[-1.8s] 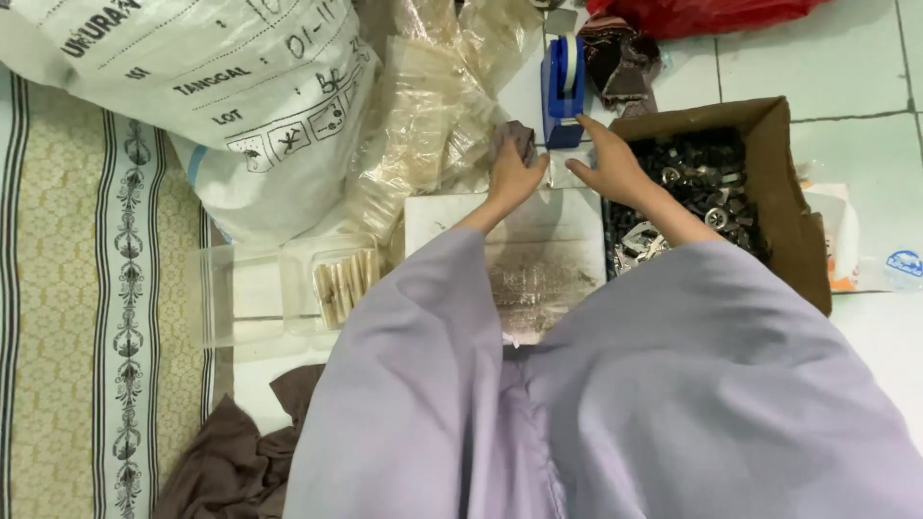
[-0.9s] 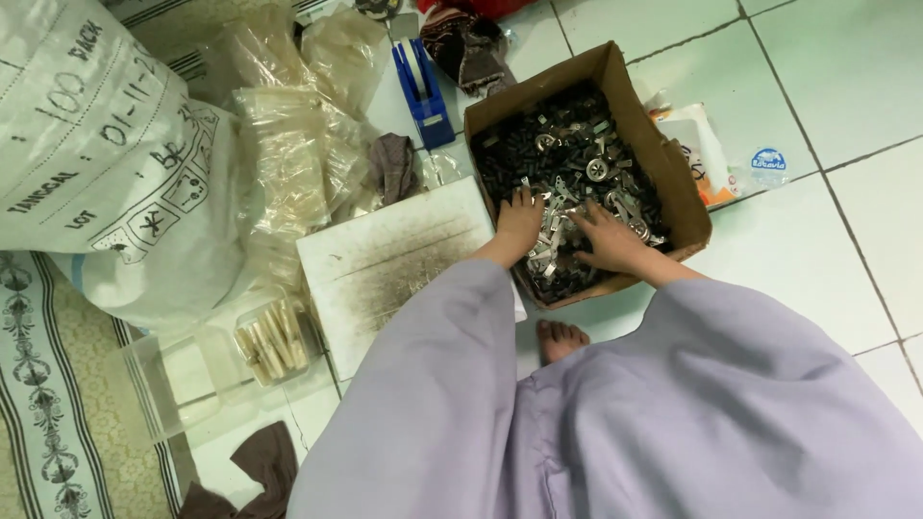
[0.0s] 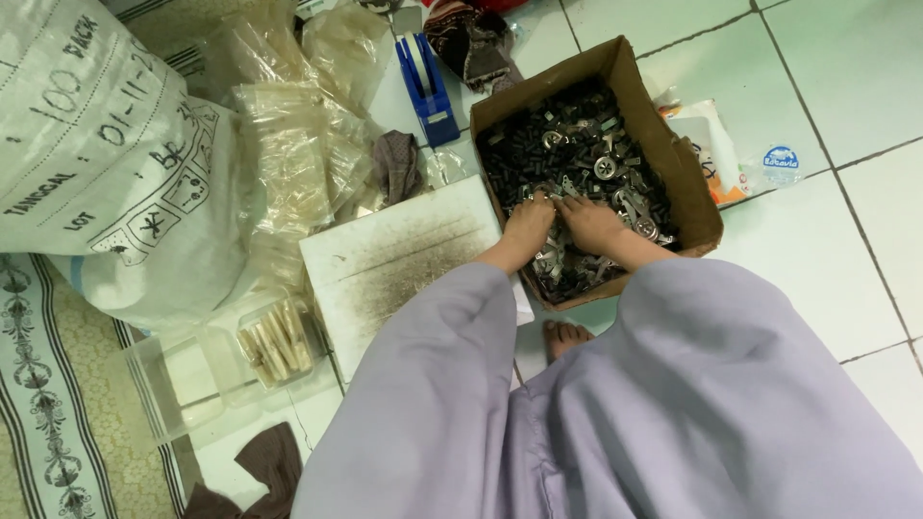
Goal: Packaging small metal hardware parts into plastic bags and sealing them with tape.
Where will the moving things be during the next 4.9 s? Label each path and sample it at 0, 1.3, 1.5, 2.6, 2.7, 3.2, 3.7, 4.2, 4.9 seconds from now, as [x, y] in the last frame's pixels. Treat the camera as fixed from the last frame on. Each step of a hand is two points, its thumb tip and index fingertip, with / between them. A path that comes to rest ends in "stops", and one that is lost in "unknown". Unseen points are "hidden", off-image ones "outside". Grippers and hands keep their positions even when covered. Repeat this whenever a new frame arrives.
round silver metal disc: hidden hidden hidden hidden hidden hidden [567, 195] [514, 188] [465, 200]
left hand: [538, 214]/[541, 208] [538, 221]/[540, 199] [562, 254]/[578, 214] [556, 252]/[571, 213] [554, 249]/[557, 206] [559, 239]/[560, 213] [568, 201]/[570, 194] [503, 197]/[508, 188] [473, 241]/[465, 209]
right hand: [576, 225]/[558, 200] [603, 205]/[609, 188] [630, 213]/[650, 186] [604, 252]/[612, 229] [586, 252]/[586, 223] [601, 211]/[597, 201] [574, 202]/[575, 196] [524, 197]/[519, 186] [475, 211]/[466, 206]

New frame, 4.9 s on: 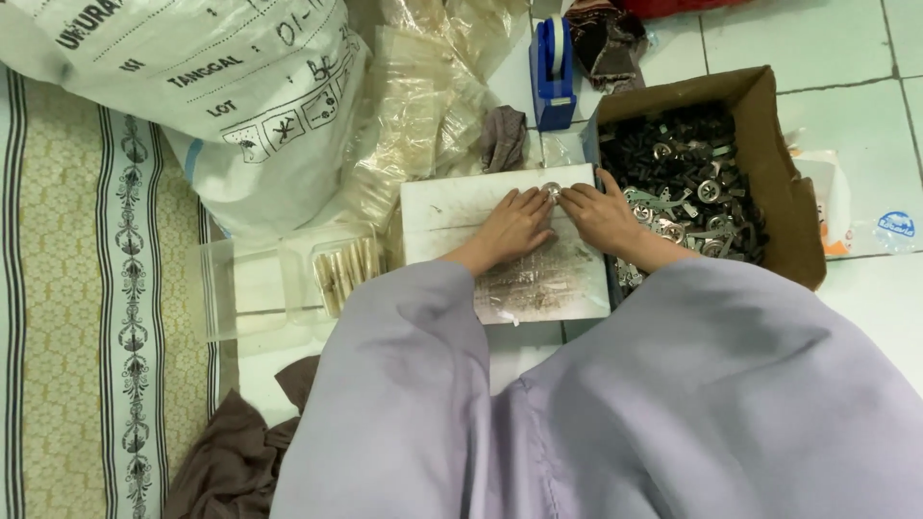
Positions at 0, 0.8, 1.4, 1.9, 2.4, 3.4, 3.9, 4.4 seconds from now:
round silver metal disc: hidden hidden [649, 208] [551, 185] [527, 185] stops
left hand: [552, 232]/[551, 200] [625, 225]/[629, 215] [634, 212]/[638, 211] [545, 191]/[544, 192] [519, 222]/[529, 194] [638, 242]/[643, 214] [627, 240]/[626, 229] [651, 209]/[654, 207]
right hand: [566, 202]/[558, 196] [633, 255]/[637, 232] [646, 221]/[643, 210] [559, 193]/[555, 193] [550, 206]/[543, 185] [651, 255]/[656, 213] [653, 263]/[652, 235] [656, 206]/[659, 200]

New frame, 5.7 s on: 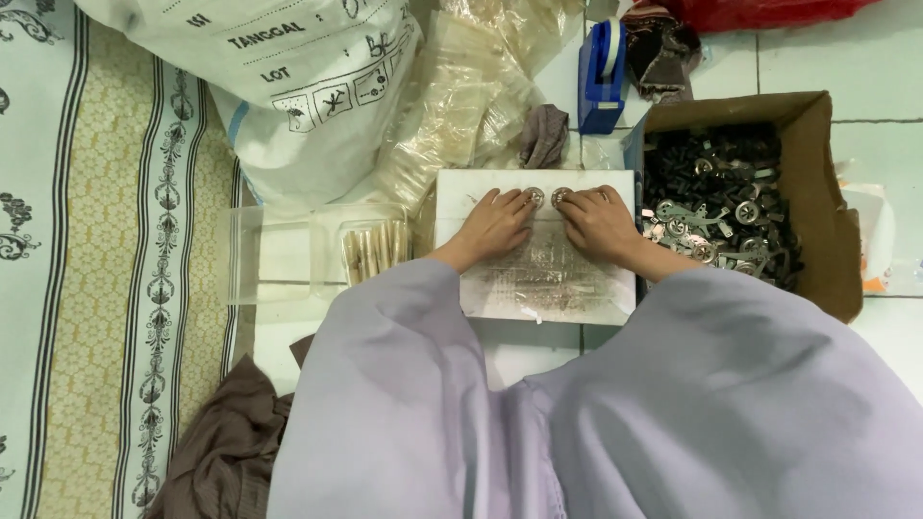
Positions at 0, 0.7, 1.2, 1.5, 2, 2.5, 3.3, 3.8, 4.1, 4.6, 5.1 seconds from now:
round silver metal disc: hidden hidden hidden hidden hidden [669, 202] [596, 230] [597, 226] [594, 227] stops
left hand: [528, 231]/[533, 200] [535, 234]/[541, 208] [633, 231]/[644, 209] [654, 229]/[662, 219] [652, 227]/[663, 209] [659, 208]/[664, 190] [585, 272]/[595, 236] [590, 252]/[594, 225] [644, 209]/[657, 190] [645, 222]/[652, 202] [665, 205]/[663, 205]
right hand: [566, 220]/[559, 205] [573, 230]/[573, 207] [695, 195]/[703, 178] [682, 236]/[683, 221] [675, 241]/[671, 221] [678, 204]/[689, 189] [602, 233]/[600, 227] [611, 247]/[605, 225] [675, 204]/[675, 188] [667, 224]/[670, 196] [672, 213]/[673, 195]

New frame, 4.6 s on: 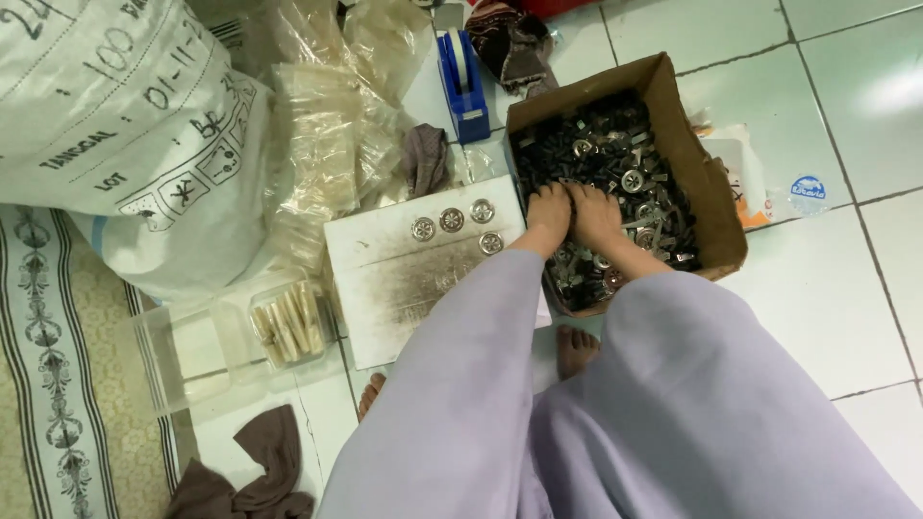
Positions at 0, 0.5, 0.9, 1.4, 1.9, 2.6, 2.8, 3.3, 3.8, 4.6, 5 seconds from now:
round silver metal disc: hidden hidden [550, 204] [451, 249] stops
round silver metal disc: hidden hidden hidden hidden hidden hidden hidden hidden hidden [550, 213] [458, 249]
left hand: [556, 212]/[557, 191] [564, 195]/[563, 195] [547, 212]/[549, 197] [449, 258]/[447, 248] [464, 282]/[464, 253] [554, 236]/[556, 206] [583, 233]/[582, 211] [586, 238]/[589, 228] [584, 233]/[582, 231] [544, 221]/[543, 201] [462, 249]/[458, 235]
right hand: [571, 212]/[567, 185] [570, 202]/[567, 185] [552, 208]/[554, 196] [466, 254]/[463, 242] [477, 264]/[471, 249] [563, 215]/[563, 195] [607, 220]/[611, 196] [604, 255]/[598, 226] [598, 257]/[597, 227] [555, 214]/[559, 197] [482, 264]/[469, 248]

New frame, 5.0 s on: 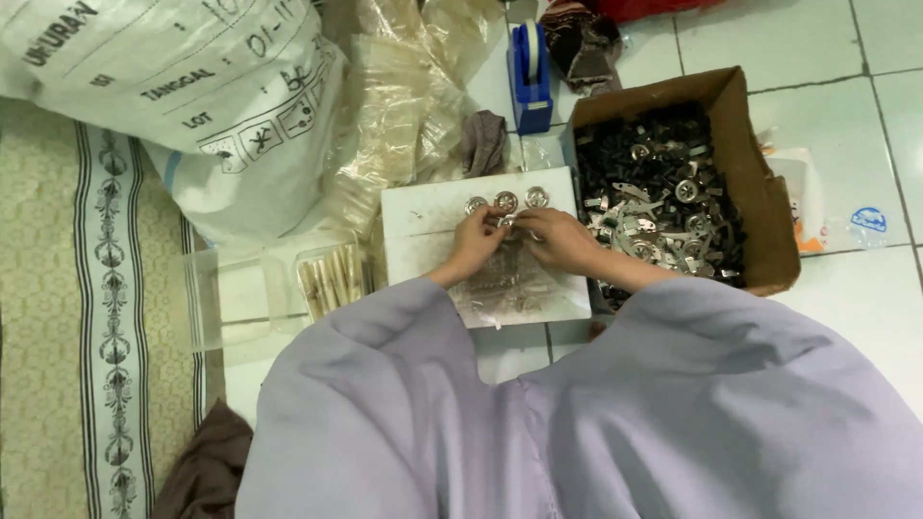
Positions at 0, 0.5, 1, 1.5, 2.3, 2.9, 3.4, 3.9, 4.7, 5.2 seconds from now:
round silver metal disc: [506, 222] [474, 235] [469, 228] [472, 224] [476, 217] stops
round silver metal disc: hidden hidden hidden hidden hidden hidden [628, 223] [589, 212] [543, 228] [536, 231]
left hand: [506, 227]/[503, 213] [479, 242]/[477, 224] [484, 257]/[486, 235] [507, 243]/[507, 221] [605, 262]/[619, 233] [608, 252]/[612, 235] [632, 223]/[626, 219] [591, 210]/[585, 209] [521, 253]/[526, 221] [525, 252]/[530, 220]
right hand: [526, 241]/[515, 224] [506, 257]/[490, 230] [518, 255]/[504, 227] [537, 257]/[526, 230] [633, 272]/[631, 233] [624, 261]/[624, 240] [639, 222]/[642, 221] [597, 214]/[602, 217] [550, 232]/[549, 217] [541, 242]/[533, 228]

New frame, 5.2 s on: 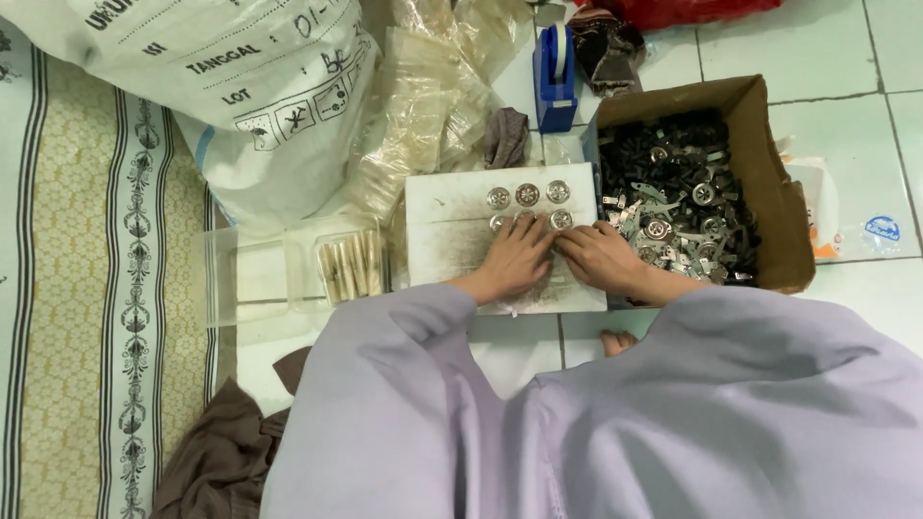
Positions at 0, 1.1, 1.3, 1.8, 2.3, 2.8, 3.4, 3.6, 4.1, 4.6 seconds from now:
round silver metal disc: hidden hidden hidden hidden hidden [635, 195] [531, 246] [531, 243] stops
left hand: [547, 263]/[553, 231] [583, 230]/[590, 196] [621, 209]/[626, 180] [633, 252]/[634, 240] [632, 234]/[637, 218] [633, 203]/[626, 192] [523, 249]/[521, 242] [522, 256]/[522, 243] [515, 254]/[524, 221] [524, 248]/[529, 222]
right hand: [564, 254]/[557, 239] [595, 230]/[597, 206] [643, 208]/[649, 192] [656, 259]/[656, 227] [657, 237]/[654, 226] [650, 188]/[645, 193] [539, 248]/[549, 246] [543, 240]/[555, 235] [564, 243]/[555, 222] [565, 237]/[556, 219]

